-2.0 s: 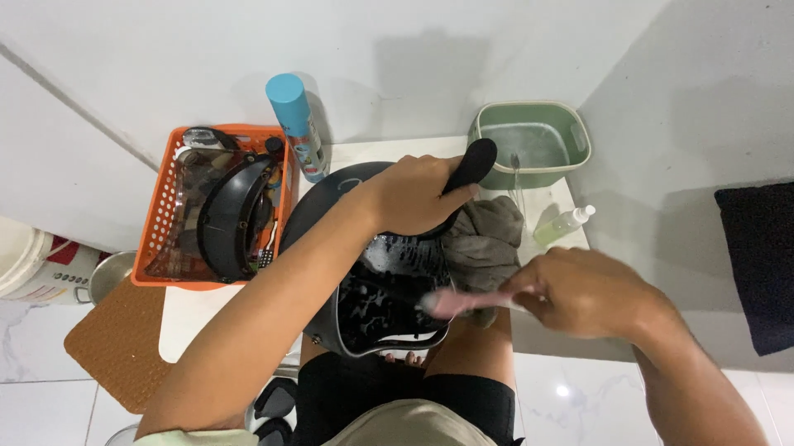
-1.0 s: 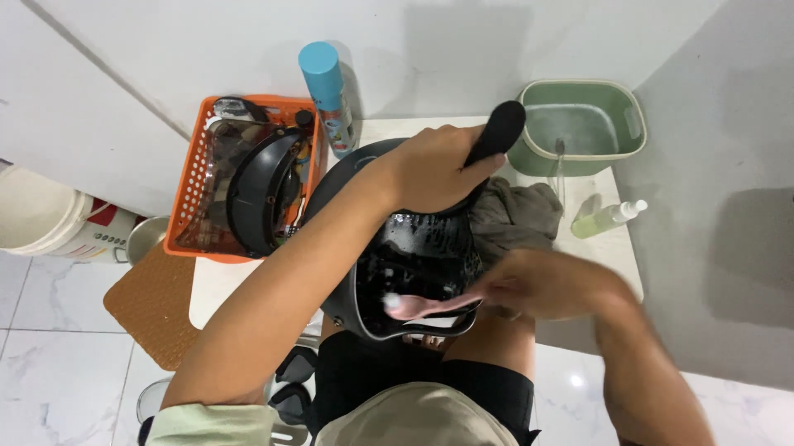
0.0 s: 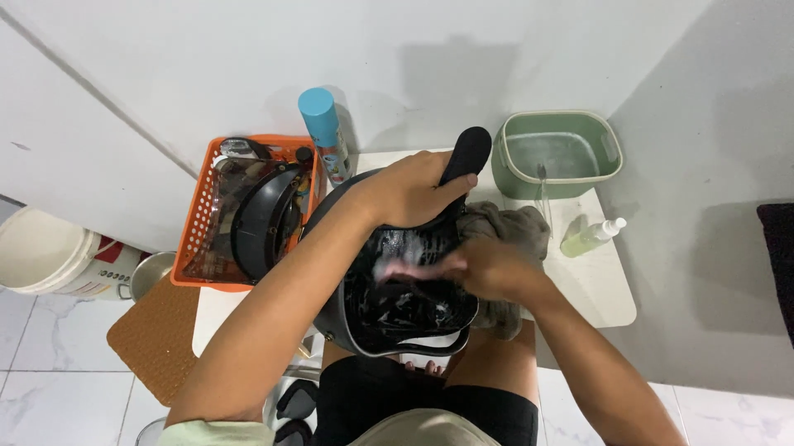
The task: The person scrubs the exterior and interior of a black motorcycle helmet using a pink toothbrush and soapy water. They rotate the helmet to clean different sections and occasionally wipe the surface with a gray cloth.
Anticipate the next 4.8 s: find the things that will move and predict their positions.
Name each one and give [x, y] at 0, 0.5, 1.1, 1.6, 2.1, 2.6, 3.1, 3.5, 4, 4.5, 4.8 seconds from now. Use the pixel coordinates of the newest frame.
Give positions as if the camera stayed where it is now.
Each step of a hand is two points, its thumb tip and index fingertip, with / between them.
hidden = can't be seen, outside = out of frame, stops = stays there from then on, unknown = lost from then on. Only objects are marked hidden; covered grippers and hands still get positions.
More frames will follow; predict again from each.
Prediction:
pink toothbrush: [428, 270] [450, 213] [455, 205] [462, 204] [465, 219] [468, 234] [471, 250] [465, 273] [428, 259] [425, 242] [422, 240]
left hand: [469, 168]/[466, 189] [466, 153]/[460, 172] [463, 151]/[461, 167] [464, 152]/[458, 176] [464, 152]/[451, 184] [478, 169]/[460, 197] [485, 180]/[470, 202] [486, 185]/[477, 203] [481, 182]/[477, 195] [473, 171]/[459, 197] [477, 166]/[456, 195]
right hand: [452, 268]/[450, 276] [462, 229]/[432, 211] [477, 225]/[469, 217] [492, 220]/[472, 204] [499, 222]/[478, 208] [466, 246]/[475, 259] [486, 265]/[504, 286] [502, 275]/[503, 290] [455, 260]/[463, 279] [448, 255]/[458, 269] [460, 227]/[466, 233]

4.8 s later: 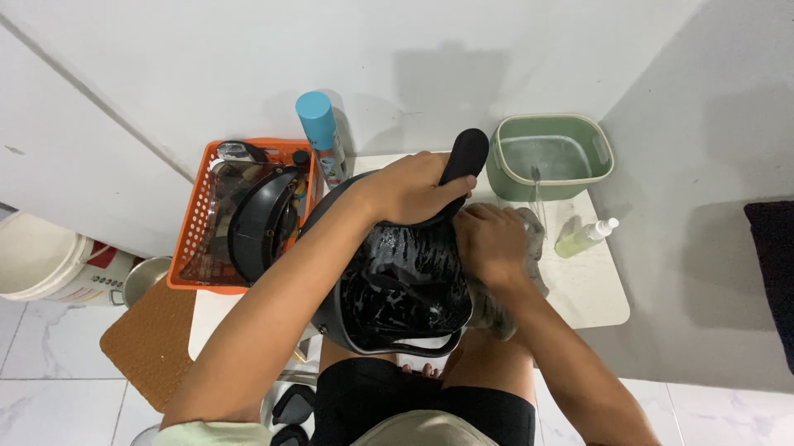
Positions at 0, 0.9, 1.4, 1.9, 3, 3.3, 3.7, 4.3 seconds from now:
pink toothbrush: [420, 241] [412, 234] [423, 257] [422, 252] [437, 244] stops
left hand: [474, 168]/[453, 197] [473, 170]/[453, 198] [474, 172]/[458, 201] [470, 173]/[452, 202] [456, 156]/[439, 191] [460, 161]/[448, 196] stops
right hand: [456, 229]/[463, 235] [444, 252]/[448, 264] [438, 274]/[442, 286] [439, 259]/[441, 258] [518, 285]/[515, 270] [534, 311]/[528, 305] [504, 304]/[497, 284] [547, 276]/[542, 270]

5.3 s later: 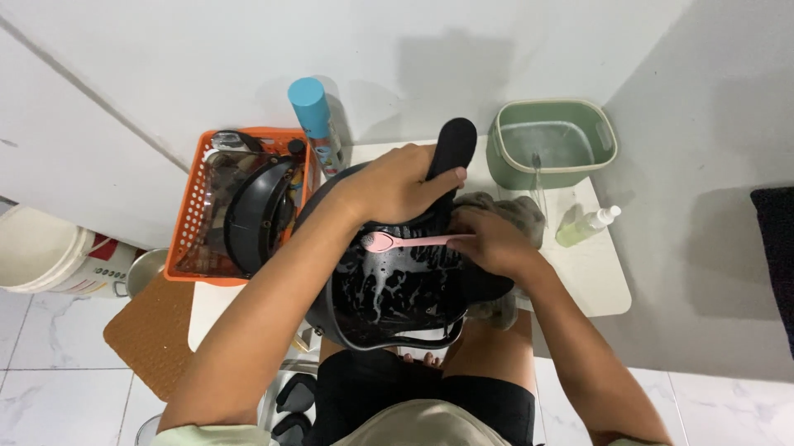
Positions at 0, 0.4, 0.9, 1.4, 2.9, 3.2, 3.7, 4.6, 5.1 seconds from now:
pink toothbrush: [428, 240] [427, 260] [402, 300] [435, 288] [408, 322] [409, 317] [420, 288] [458, 238] [502, 256]
left hand: [463, 163]/[443, 192] [459, 162]/[446, 191] [461, 176]/[466, 180] [469, 185]/[450, 195] [467, 178]/[462, 190] [460, 172]/[459, 189] [458, 170]/[452, 191] [452, 166]/[436, 198] [452, 175]/[454, 179]
right hand: [452, 239]/[449, 229] [457, 248]/[448, 246] [435, 294]/[443, 312] [442, 351]/[421, 295] [447, 328]/[445, 335] [437, 324]/[435, 331] [433, 270]/[434, 283] [464, 251]/[474, 255] [518, 261]/[504, 251]

